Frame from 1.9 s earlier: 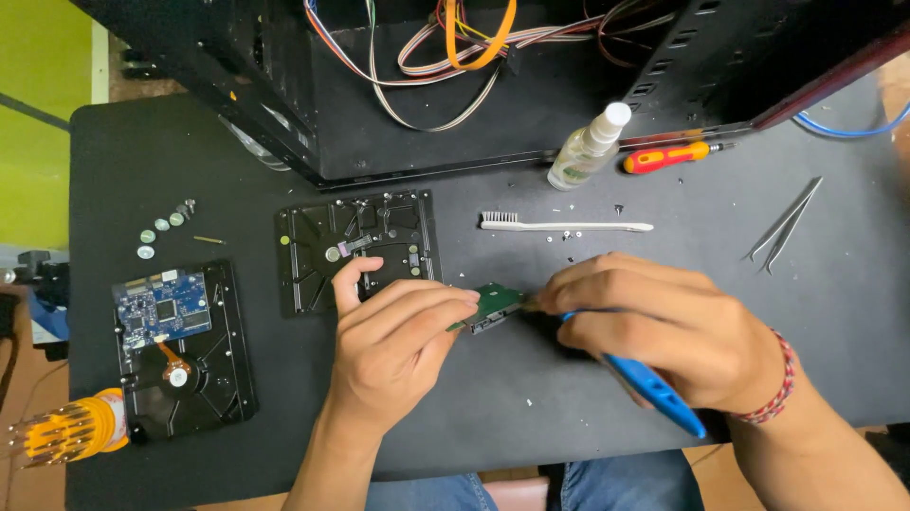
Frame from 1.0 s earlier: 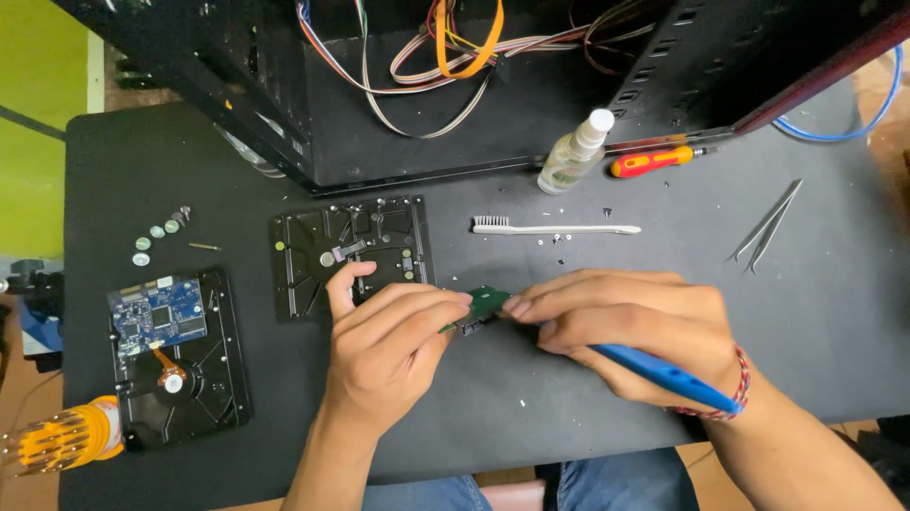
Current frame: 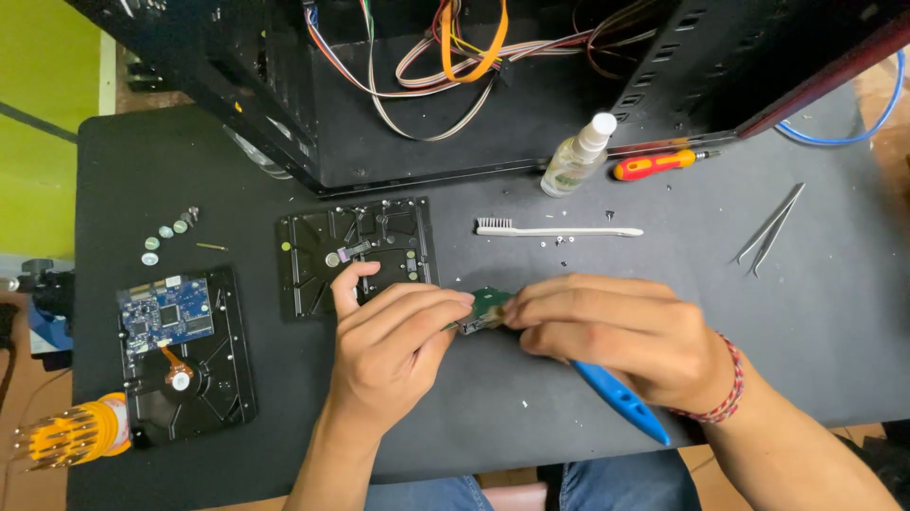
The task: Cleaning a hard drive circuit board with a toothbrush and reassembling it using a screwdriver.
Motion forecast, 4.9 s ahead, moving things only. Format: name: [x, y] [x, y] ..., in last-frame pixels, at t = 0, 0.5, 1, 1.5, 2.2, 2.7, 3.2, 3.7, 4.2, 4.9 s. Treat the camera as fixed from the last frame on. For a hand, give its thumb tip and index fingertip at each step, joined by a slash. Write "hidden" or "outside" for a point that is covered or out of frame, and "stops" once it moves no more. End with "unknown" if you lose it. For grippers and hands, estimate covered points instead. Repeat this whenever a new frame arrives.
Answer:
blue-handled paintbrush: [593, 376] [616, 335] [638, 368] [606, 357] [610, 337] [644, 369] [584, 380] [569, 350] [609, 255] [648, 248]
left hand: [440, 301]/[462, 319] [441, 302]/[462, 319] [438, 301]/[460, 319] [444, 301]/[462, 319] [440, 301]/[462, 319] [438, 303]/[464, 317] [432, 302]/[462, 315] [440, 303]/[462, 321] [439, 305]/[460, 319] [444, 323]/[459, 339]
right hand: [568, 352]/[533, 347] [562, 312]/[557, 313] [548, 354]/[546, 343] [539, 337]/[530, 326] [546, 316]/[545, 316] [574, 363]/[552, 343] [529, 358]/[514, 355] [540, 338]/[528, 326] [568, 259]/[571, 256] [660, 261]/[646, 231]

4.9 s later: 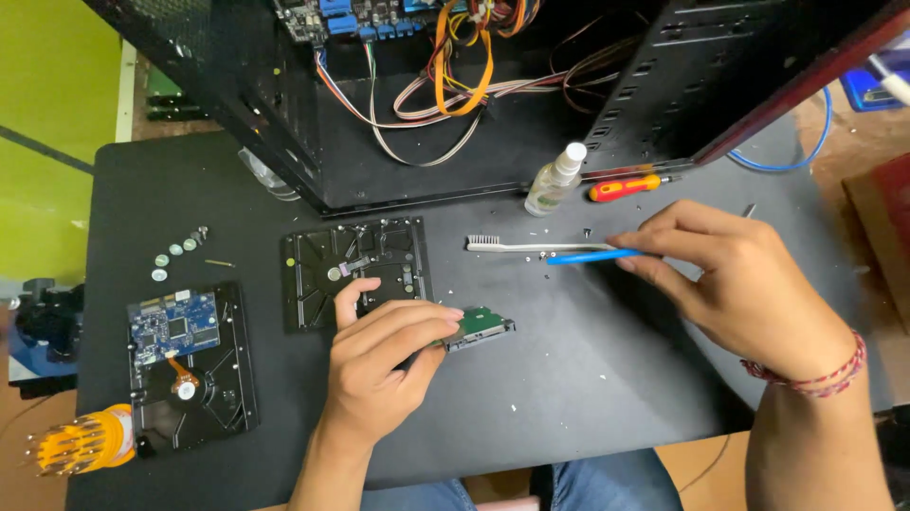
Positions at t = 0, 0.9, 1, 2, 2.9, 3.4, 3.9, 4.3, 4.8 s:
green circuit board: [475, 326] [534, 373] [532, 361] [487, 295] [499, 305] [502, 295] [485, 342] [459, 348] [474, 324]
blue-handled paintbrush: [614, 255] [661, 227] stops
left hand: [438, 327]/[451, 340] [502, 395]/[520, 379] [492, 377]/[515, 355] [470, 325]/[443, 262] [488, 339]/[451, 270] [451, 322]/[441, 323] [473, 377]/[428, 326] [447, 383]/[430, 296] [494, 367]/[425, 289]
right hand: [627, 268]/[615, 243] [558, 431]/[524, 316] [547, 410]/[529, 311] [508, 335]/[507, 256] [514, 348]/[516, 271] [509, 330]/[532, 269] [501, 388]/[505, 326] [502, 347]/[496, 381] [520, 303]/[480, 363]

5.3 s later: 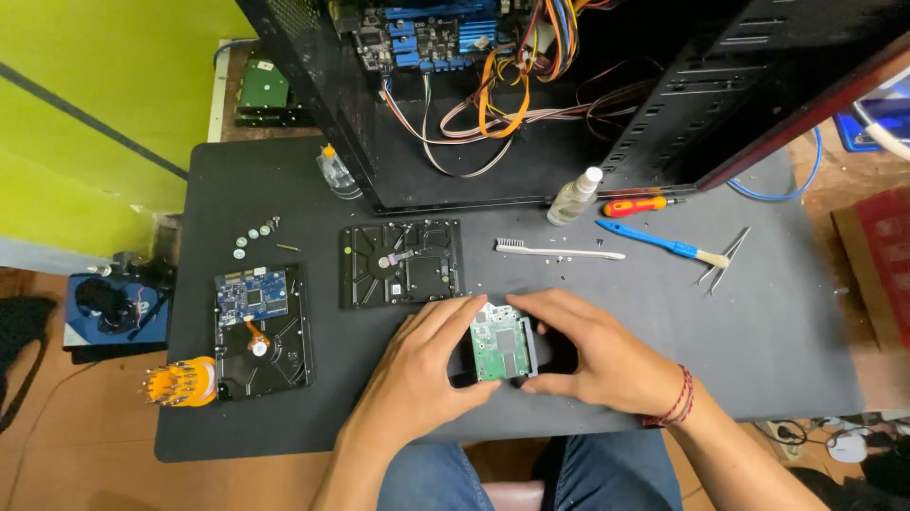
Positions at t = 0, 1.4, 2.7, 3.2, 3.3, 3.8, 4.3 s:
green circuit board: [502, 343] [491, 292] [606, 255] [644, 239] [649, 249] [603, 296] [558, 312]
black hard drive without its board: [402, 263] [436, 294] [513, 326] [517, 325] [514, 325] [518, 322] [521, 318]
left hand: [491, 381]/[483, 297] [374, 337]/[361, 285] [505, 380]/[465, 278] [506, 384]/[469, 275] [506, 387]/[471, 274] [500, 388]/[479, 276] [495, 333]/[476, 275]
right hand: [521, 389]/[505, 301] [501, 343]/[498, 273] [620, 294]/[603, 243] [657, 281]/[637, 224] [658, 298]/[648, 232] [615, 345]/[614, 265] [581, 360]/[564, 278]

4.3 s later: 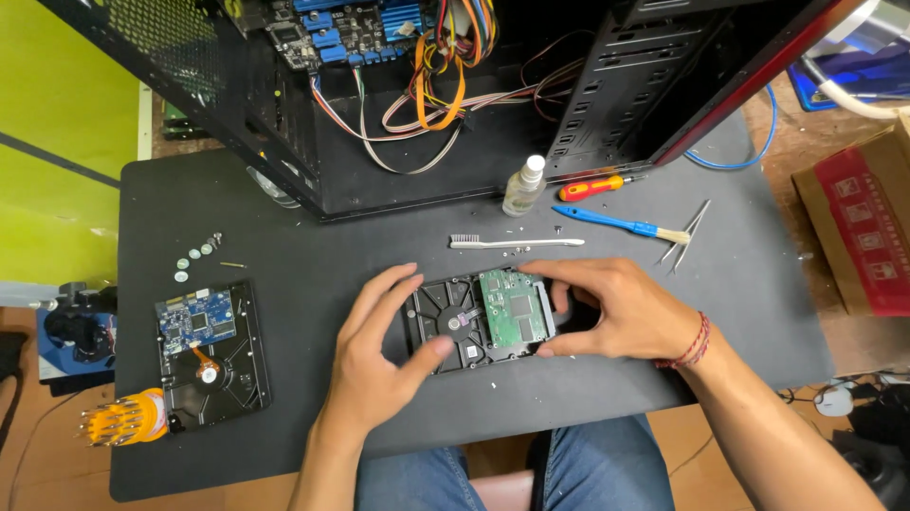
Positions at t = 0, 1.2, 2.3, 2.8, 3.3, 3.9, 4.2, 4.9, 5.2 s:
green circuit board: [515, 308] [507, 283] [506, 299] [511, 296] [568, 227] [513, 299] [509, 306] stops
left hand: [444, 339]/[422, 279] [493, 322]/[476, 249] [483, 323]/[479, 268] [480, 325]/[474, 261] [457, 308]/[468, 241] [458, 287]/[461, 254] [467, 284]/[461, 249] [480, 305]/[466, 248] [478, 307]/[464, 240]
right hand: [542, 356]/[519, 272] [534, 329]/[517, 247] [534, 338]/[515, 257] [538, 340]/[528, 258] [626, 214]/[538, 274] [540, 339]/[517, 263] [539, 349]/[513, 271] stops

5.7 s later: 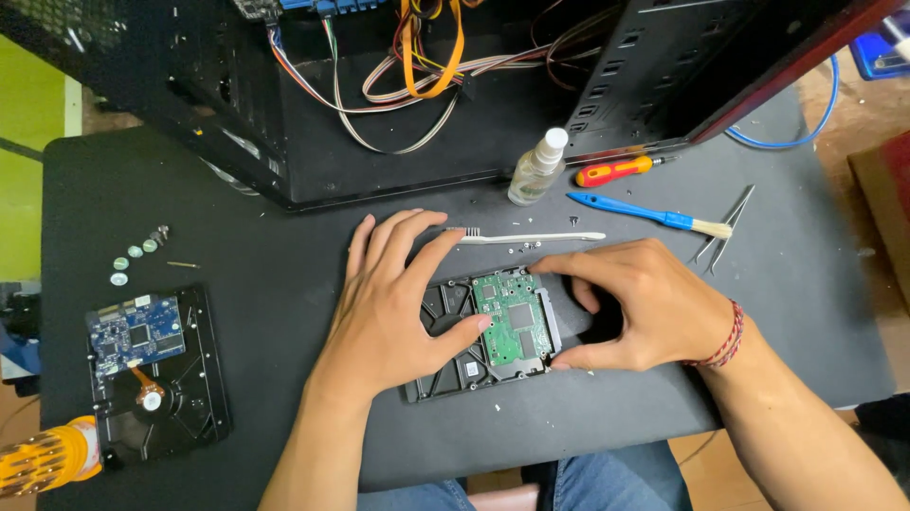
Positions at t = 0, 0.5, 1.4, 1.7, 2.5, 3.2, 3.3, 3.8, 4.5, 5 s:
left hand: [484, 318]/[464, 236] [486, 319]/[465, 235] [486, 321]/[465, 236] [495, 343]/[469, 239] [494, 340]/[469, 240] [491, 324]/[469, 239] stops
right hand: [552, 370]/[532, 274] [558, 373]/[533, 267] [552, 365]/[543, 295] stops

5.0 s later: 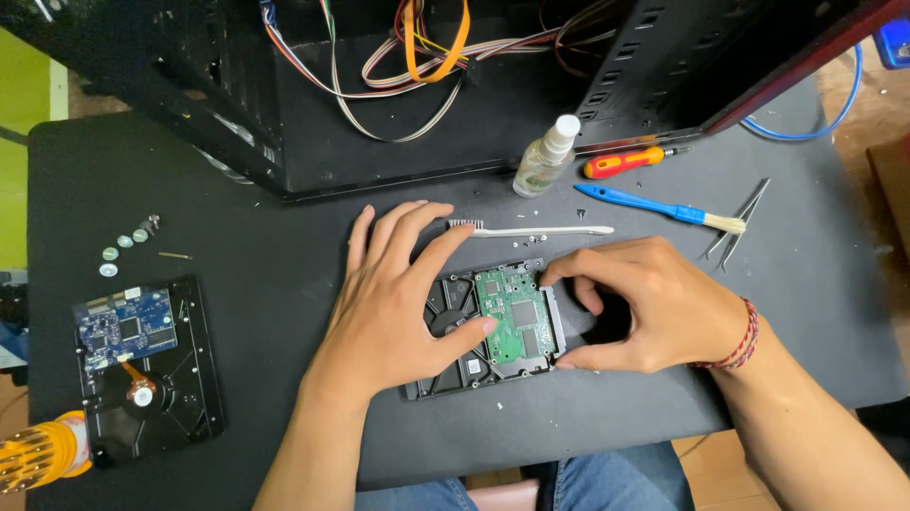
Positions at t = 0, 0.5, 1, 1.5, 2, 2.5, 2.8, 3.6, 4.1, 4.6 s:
green circuit board: [518, 315] [517, 315] [579, 302] [537, 278] [528, 265] [569, 243] [613, 227] [599, 273] [542, 310] [530, 307]
left hand: [490, 321]/[472, 233] [490, 321]/[472, 233] [481, 316]/[478, 254] [483, 294]/[471, 304] [474, 288]/[470, 294] [456, 276]/[463, 263] [424, 250]/[445, 256] [430, 251]/[445, 258] [523, 376]/[500, 254] [511, 362]/[495, 272]
right hand: [555, 367]/[546, 292] [556, 367]/[548, 291] [666, 325]/[574, 280] [603, 260]/[624, 337] [592, 237]/[606, 305] [636, 201]/[621, 264] [689, 175]/[661, 244] [642, 200]/[667, 259] [569, 247]/[611, 315] [560, 250]/[593, 309]

